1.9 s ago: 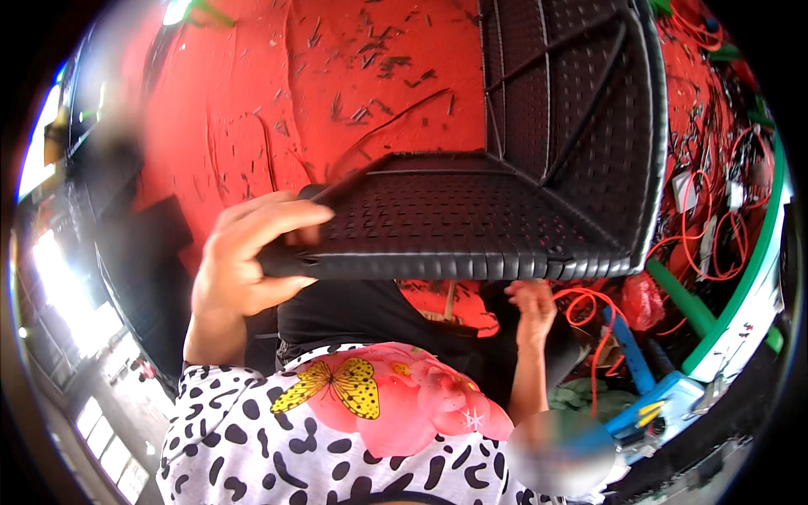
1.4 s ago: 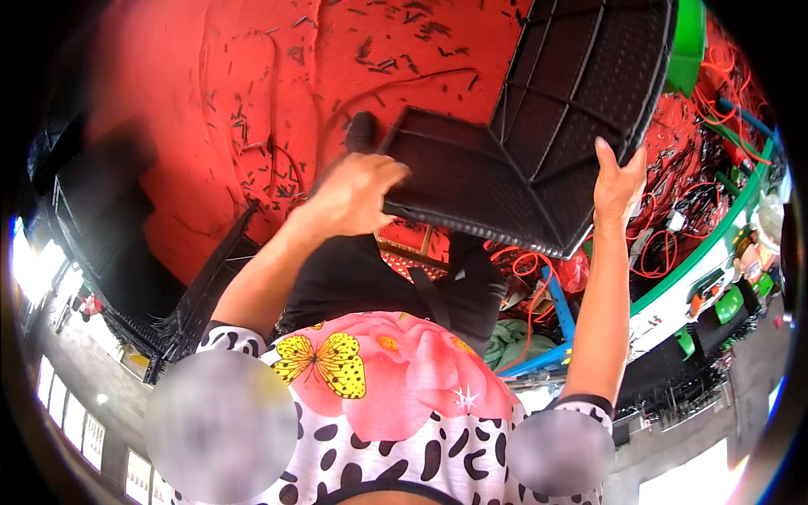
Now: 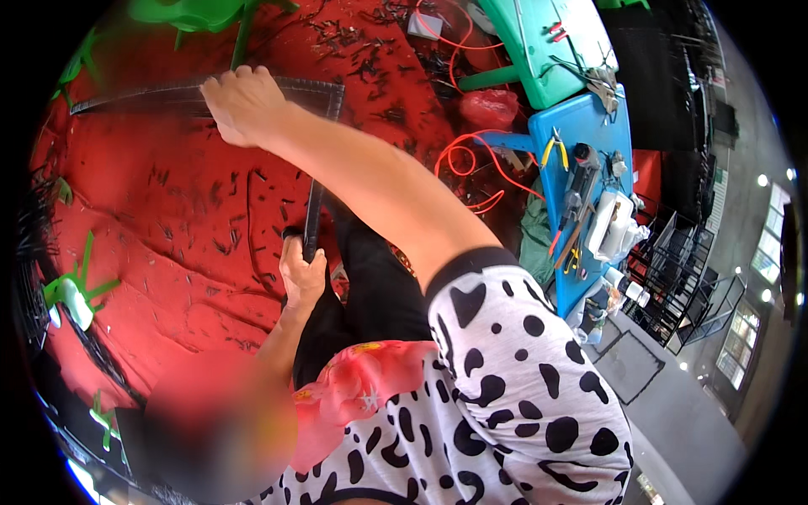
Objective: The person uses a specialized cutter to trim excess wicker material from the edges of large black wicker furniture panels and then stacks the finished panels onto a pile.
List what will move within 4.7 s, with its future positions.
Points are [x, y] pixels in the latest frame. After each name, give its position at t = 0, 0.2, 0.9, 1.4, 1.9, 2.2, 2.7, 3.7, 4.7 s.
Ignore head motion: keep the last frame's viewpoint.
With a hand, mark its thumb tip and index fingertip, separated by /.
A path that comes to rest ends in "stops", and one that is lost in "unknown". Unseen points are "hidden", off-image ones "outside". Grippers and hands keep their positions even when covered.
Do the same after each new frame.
L-shaped black wicker panel: [284, 96] [261, 99] [263, 106] [361, 134] stops
yellow-handled cutter: [554, 148] [554, 148] [549, 152] [474, 153] [312, 188] [332, 141] [345, 141] [349, 147] [351, 143]
left hand: [317, 248]/[306, 244] [314, 245]/[304, 236] [366, 234]/[356, 226] [370, 243]/[353, 220] [308, 246]/[307, 245] [323, 201]/[322, 199] [361, 162]/[356, 164] [352, 159]/[353, 161] [361, 164]/[359, 169]
right hand: [225, 107]/[223, 92] [357, 157]/[356, 129] [538, 166]/[558, 150] [468, 182]/[466, 158] [324, 191]/[326, 174] [341, 135]/[330, 125] [354, 127]/[339, 130] [355, 131]/[342, 139] [361, 127]/[344, 135]

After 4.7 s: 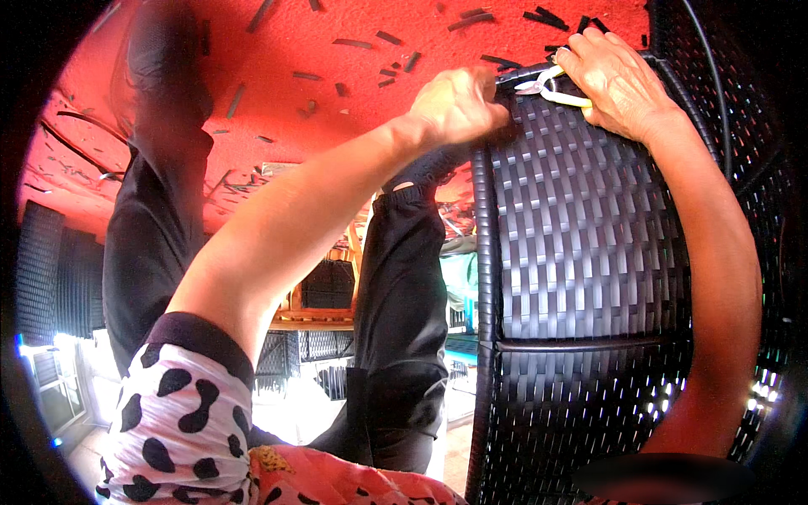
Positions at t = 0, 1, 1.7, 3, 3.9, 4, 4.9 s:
yellow-handled cutter: [555, 86] [534, 86] [535, 89] [530, 85] [572, 86] [590, 89] [616, 17]
left hand: [499, 106]/[482, 96] [490, 88]/[477, 89] [482, 88]/[473, 84] [482, 101]/[472, 91] [441, 88]/[436, 93] [432, 117]/[428, 125] [537, 76]/[539, 82]
right hand: [596, 94]/[565, 53] [572, 84]/[549, 57] [573, 86]/[550, 58] [571, 85]/[551, 57] [611, 96]/[596, 60] [629, 102]/[614, 63] [634, 46]/[635, 30]

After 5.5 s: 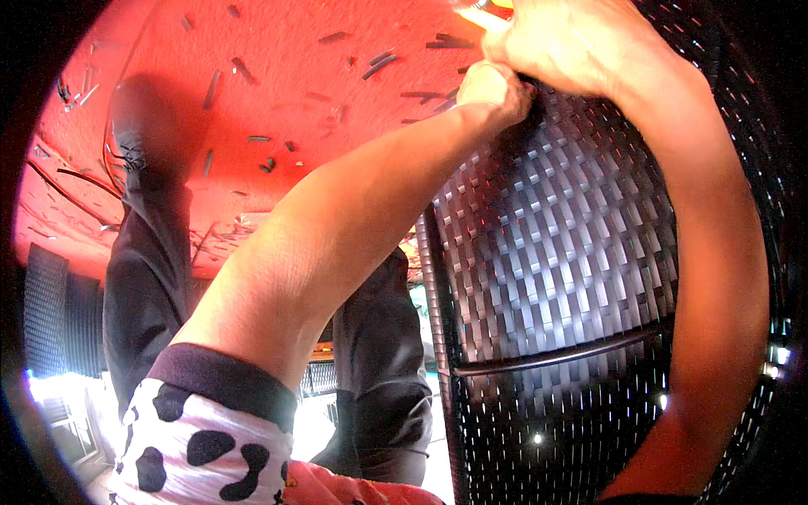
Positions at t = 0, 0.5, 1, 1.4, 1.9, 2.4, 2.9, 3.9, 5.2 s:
yellow-handled cutter: [485, 15] [438, 10] [495, 72] [523, 111] [444, 117] [453, 100] [451, 103] [444, 96] [454, 108]
left hand: [504, 82]/[491, 81] [490, 75]/[485, 80] [491, 68]/[485, 68] [495, 78]/[491, 77] [497, 61]/[495, 61] [496, 46]/[499, 46] [482, 45]/[482, 41] [498, 57]/[492, 58] [538, 95]/[525, 91]
right hand: [509, 41]/[554, 40] outside outside [534, 41]/[524, 59] [460, 107]/[449, 100] [476, 98]/[462, 86] [478, 99]/[465, 88] [457, 90]/[449, 75] [469, 107]/[471, 88]

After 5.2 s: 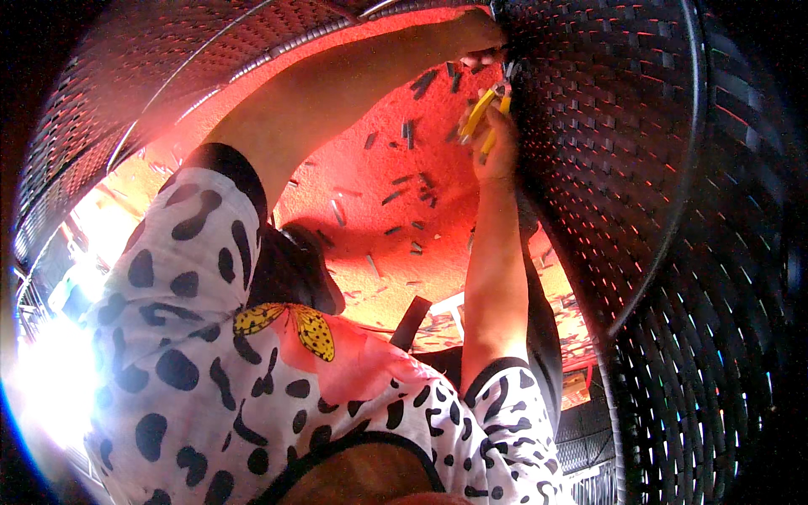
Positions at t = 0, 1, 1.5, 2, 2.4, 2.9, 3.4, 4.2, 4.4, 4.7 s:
yellow-handled cutter: [487, 114] [493, 96] [464, 106] [391, 225] [413, 210] [388, 113] [394, 102] [371, 77] [339, 47] [345, 52]
left hand: [523, 44]/[516, 52] [520, 40]/[512, 47] [421, 73]/[411, 77] [227, 116]/[227, 114] [192, 141]/[192, 141] [242, 97]/[242, 93] [304, 39]/[308, 39] [309, 42]/[308, 42] [308, 58]/[308, 52] [306, 37]/[301, 39]
right hand: [490, 103]/[484, 90] [494, 73]/[488, 76] [447, 106]/[453, 104] [385, 227]/[391, 212] [406, 213]/[424, 191] [393, 127]/[410, 102] [383, 122]/[407, 104] [356, 96]/[377, 68] [330, 69]/[360, 49] [315, 49]/[344, 56]

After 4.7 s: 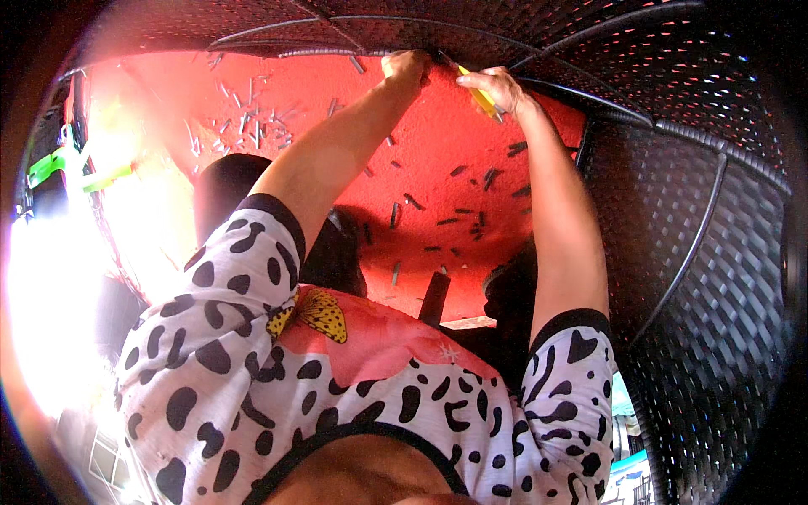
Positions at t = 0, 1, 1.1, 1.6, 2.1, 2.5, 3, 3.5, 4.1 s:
yellow-handled cutter: [476, 91] [468, 89] [468, 89] [468, 88] [463, 174] [436, 173] [426, 253] [509, 472] [749, 387]
left hand: [431, 57]/[425, 56] [424, 52]/[429, 54] [426, 51]/[430, 53] [426, 53]/[424, 56] [416, 108]/[415, 105] [419, 123]/[417, 117] [408, 201]/[404, 193] [371, 284]/[358, 269] [277, 429]/[267, 414]
right hand: [455, 76]/[470, 93] [449, 74]/[464, 89] [449, 72]/[460, 86] [452, 72]/[459, 85] [455, 173]/[442, 167] [437, 174]/[449, 168] [424, 262]/[440, 244] [508, 495]/[526, 445] [749, 379]/[750, 379]

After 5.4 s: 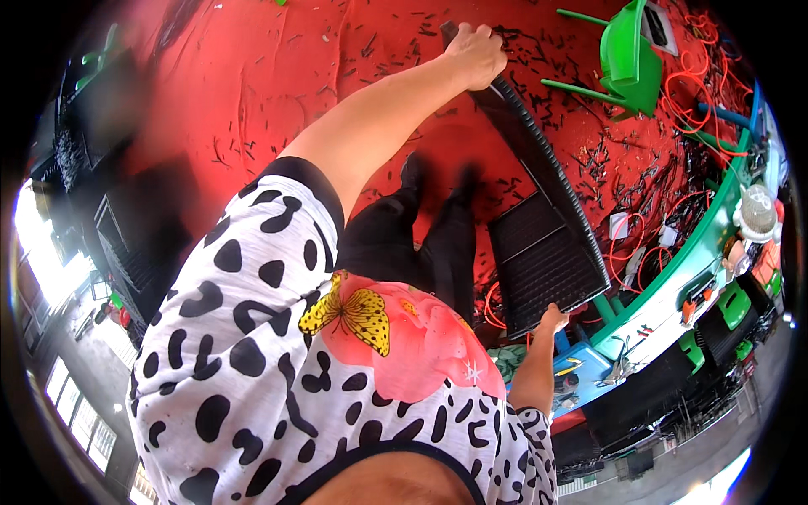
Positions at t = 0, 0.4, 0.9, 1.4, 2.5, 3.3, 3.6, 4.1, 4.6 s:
L-shaped black wicker panel: [543, 196] [511, 177] [444, 86] [339, 53] [167, 195] [161, 266] [162, 280] [169, 291] [147, 270]
left hand: [488, 64]/[489, 58] [397, 112]/[388, 113] [299, 192]/[296, 190] [250, 214]/[245, 212] [161, 303]/[160, 303] [166, 340]/[167, 341] [157, 338]/[157, 340] [164, 337]/[162, 335] [156, 330]/[155, 327]
right hand: [550, 301]/[558, 297] [580, 296]/[587, 290] [590, 81]/[571, 60] outside [140, 109]/[142, 112] [117, 223]/[119, 219] [126, 247]/[127, 241] [144, 289]/[143, 282] [130, 265]/[126, 261]

